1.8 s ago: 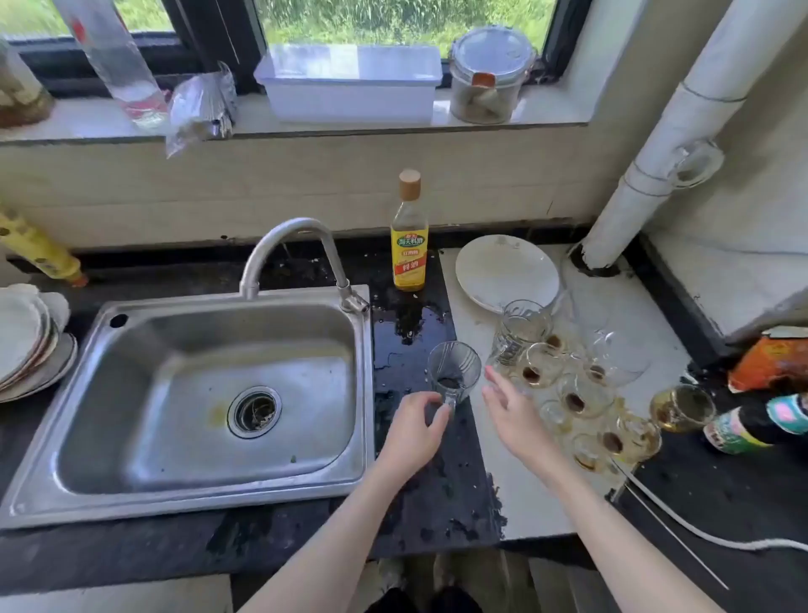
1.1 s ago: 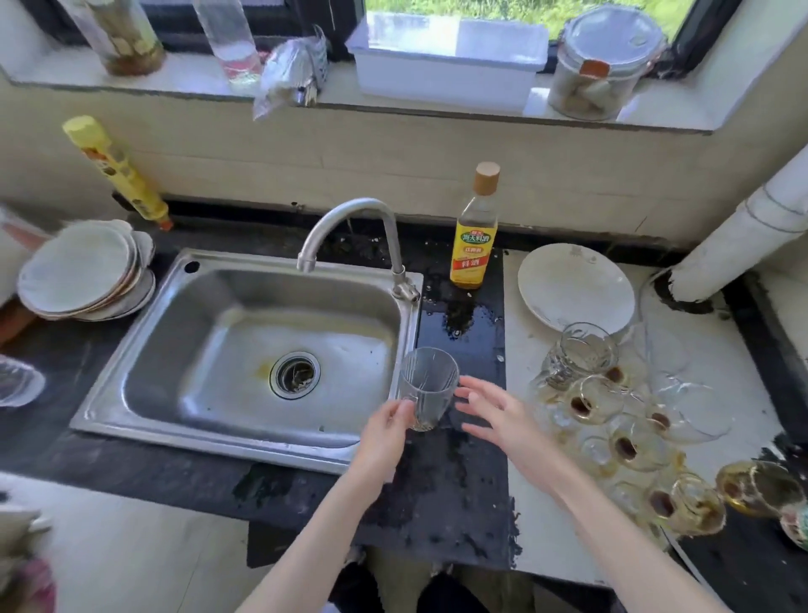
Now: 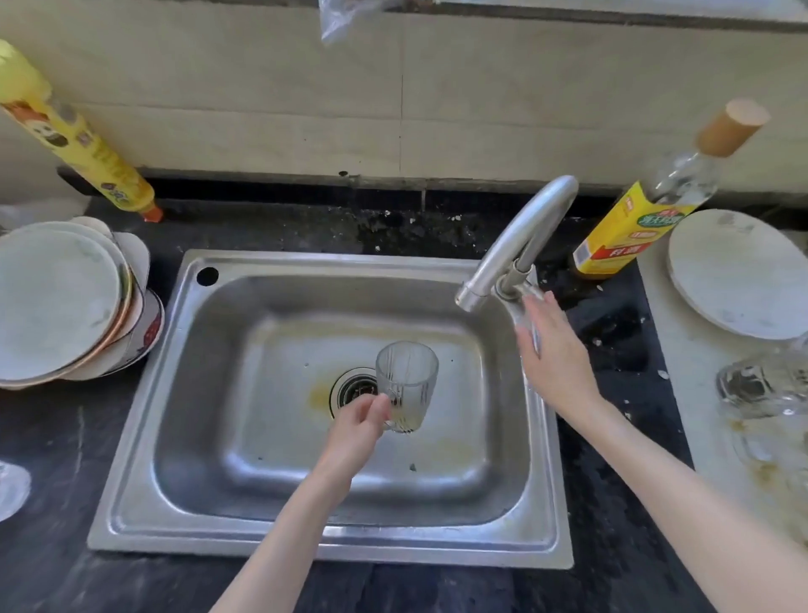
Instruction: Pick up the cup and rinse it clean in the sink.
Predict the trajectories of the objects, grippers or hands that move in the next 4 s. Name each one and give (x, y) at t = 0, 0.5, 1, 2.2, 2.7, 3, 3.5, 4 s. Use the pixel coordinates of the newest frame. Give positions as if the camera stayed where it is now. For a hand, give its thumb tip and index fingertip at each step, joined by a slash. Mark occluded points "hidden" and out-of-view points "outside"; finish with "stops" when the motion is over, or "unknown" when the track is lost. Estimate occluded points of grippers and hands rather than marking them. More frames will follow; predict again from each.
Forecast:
ribbed clear glass mug: (405, 386) (411, 383) (420, 390) (421, 367) (426, 374) (433, 387) (439, 395) (429, 393)
left hand: (389, 393)/(390, 420) (389, 401)/(401, 411) (392, 405)/(407, 418) (394, 367)/(408, 377) (447, 365)/(390, 321) (420, 344)/(404, 305) (408, 341)/(390, 316) (450, 413)/(404, 347)
right hand: (519, 325)/(522, 295) (508, 363)/(515, 327) (430, 425)/(435, 358) (436, 327)/(405, 336) (443, 335)/(407, 335) (465, 358)/(416, 361) (453, 358)/(414, 357) (457, 375)/(435, 349)

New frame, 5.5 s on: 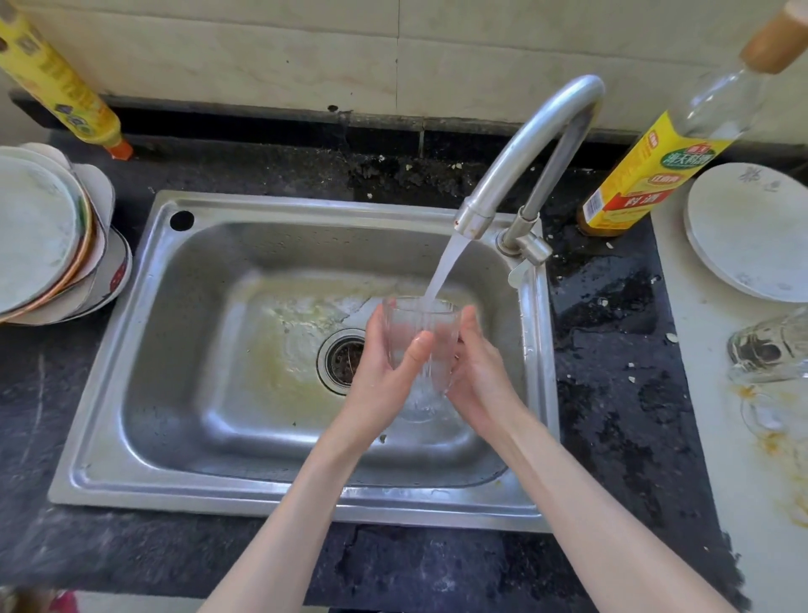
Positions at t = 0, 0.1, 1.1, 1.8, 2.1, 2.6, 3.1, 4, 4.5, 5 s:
ribbed clear glass mug: (420, 348) (412, 347) (448, 340) (416, 334) (441, 331) (440, 321) (450, 307) (431, 344) (431, 350) (418, 338)
left hand: (434, 326)/(399, 297) (418, 317)/(379, 295) (446, 354)/(418, 316) (402, 303)/(392, 310) (432, 356)/(442, 355) (444, 343)/(456, 328) (436, 343)/(445, 337) (445, 409)/(441, 379) (478, 389)/(475, 353) (469, 368)/(494, 333)
right hand: (462, 307)/(418, 318) (448, 311)/(426, 313) (463, 304)/(422, 327) (437, 313)/(436, 305) (445, 311)/(412, 340) (463, 306)/(426, 322) (483, 294)/(449, 309) (458, 302)/(454, 338) (445, 291)/(428, 328) (455, 299)/(431, 327)

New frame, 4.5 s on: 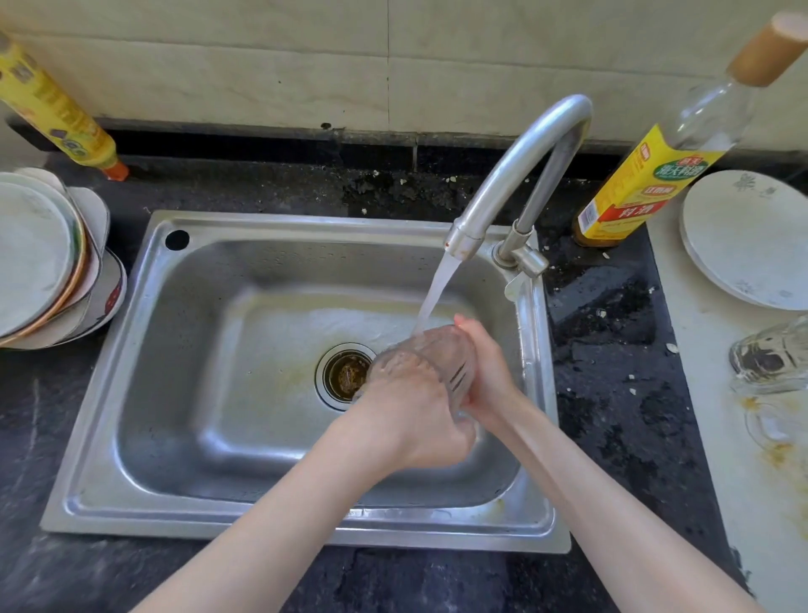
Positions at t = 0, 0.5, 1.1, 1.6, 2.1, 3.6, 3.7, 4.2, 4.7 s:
ribbed clear glass mug: (428, 368) (414, 356) (411, 361) (411, 352) (408, 359) (426, 308) (426, 305) (434, 314) (450, 320)
left hand: (475, 408)/(472, 371) (465, 388)/(490, 351) (441, 371)/(465, 340) (391, 313)/(436, 322) (380, 320)/(376, 332) (470, 346)/(397, 243) (475, 347)/(393, 255) (468, 350)/(417, 279) (476, 358)/(440, 286)
right hand: (440, 307)/(425, 344) (451, 314)/(427, 344) (458, 307)/(441, 336) (438, 308)/(443, 288) (433, 330)/(419, 309) (451, 310)/(430, 313) (441, 322)/(424, 319) (505, 297)/(488, 297) (516, 295)/(499, 297)

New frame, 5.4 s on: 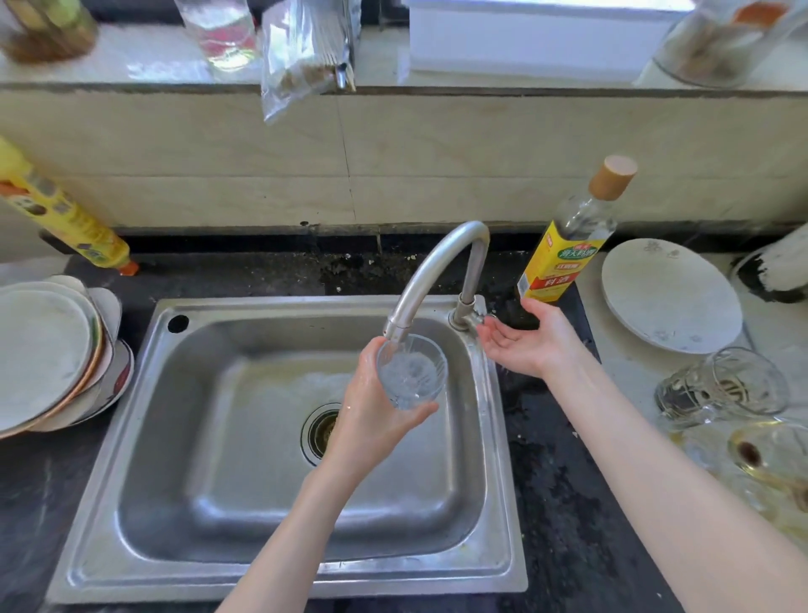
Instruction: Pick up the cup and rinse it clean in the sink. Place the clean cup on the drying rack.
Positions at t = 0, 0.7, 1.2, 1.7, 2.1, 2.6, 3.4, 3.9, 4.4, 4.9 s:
ribbed clear glass mug: (410, 372) (391, 408) (424, 416) (409, 412) (411, 434) outside hidden hidden hidden hidden
left hand: (434, 404)/(399, 341) (418, 420)/(359, 367) (423, 469)/(381, 399) (422, 484)/(391, 431) (417, 517)/(385, 425) outside/(463, 599) unknown
right hand: (513, 292)/(483, 315) (424, 404)/(387, 425) (424, 401)/(451, 358) (445, 400)/(438, 419) (444, 462)/(444, 458) outside unknown

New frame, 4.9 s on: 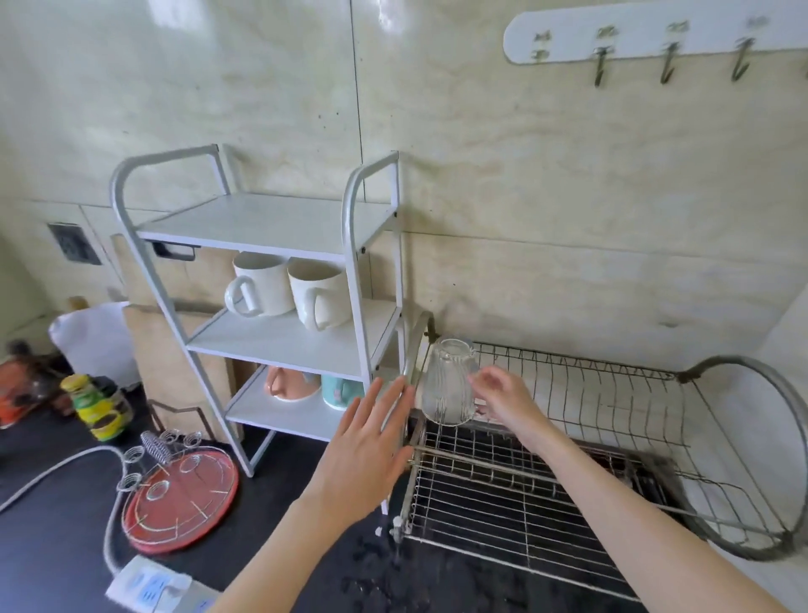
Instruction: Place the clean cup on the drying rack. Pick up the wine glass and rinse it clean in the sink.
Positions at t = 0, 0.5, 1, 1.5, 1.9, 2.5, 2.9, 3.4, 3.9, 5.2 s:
ribbed clear glass mug: (449, 382) (465, 382) (455, 544) (444, 485) (440, 489) (441, 490) (441, 490) hidden hidden hidden
left hand: (408, 446)/(401, 400) (415, 441)/(410, 380) (391, 438)/(406, 383) (405, 440)/(408, 385) (404, 443)/(409, 383) (311, 608)/(300, 528) outside unknown
right hand: (464, 376)/(464, 383) (482, 382)/(485, 393) (493, 549)/(497, 545) (462, 498)/(462, 498) (456, 502)/(460, 509) (368, 605)/(363, 533) outside outside outside outside

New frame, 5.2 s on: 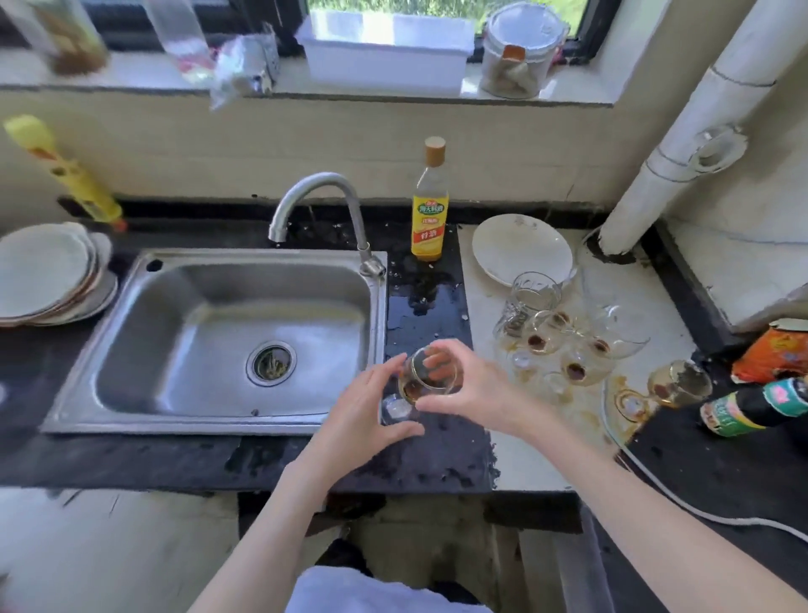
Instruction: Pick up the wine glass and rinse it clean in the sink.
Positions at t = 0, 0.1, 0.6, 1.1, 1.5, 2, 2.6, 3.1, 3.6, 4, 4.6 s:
small stemmed wine glass: (420, 383) (378, 370) (272, 326) (285, 320) (284, 336) (284, 345) (296, 355) (287, 320) (286, 321) (294, 356) (288, 326)
metal faucet lever: (377, 267) (377, 267) (377, 267) (373, 260) (367, 267) (355, 265) stops
left hand: (425, 425)/(410, 352) (386, 411)/(370, 343) (277, 335)/(259, 305) (291, 315)/(277, 300) (293, 328)/(282, 319) (293, 339)/(284, 324) (289, 322)/(299, 342) (287, 318)/(286, 297) (286, 317)/(290, 298) (288, 325)/(288, 354) (268, 303)/(276, 310)
right hand: (409, 404)/(418, 354) (365, 385)/(374, 338) (256, 324)/(286, 286) (361, 260)/(371, 255) (352, 298)/(363, 275) (353, 307)/(363, 276) (301, 327)/(301, 341) (290, 311)/(298, 302) (290, 305)/(295, 302) (288, 316)/(293, 340) (291, 301)/(289, 305)

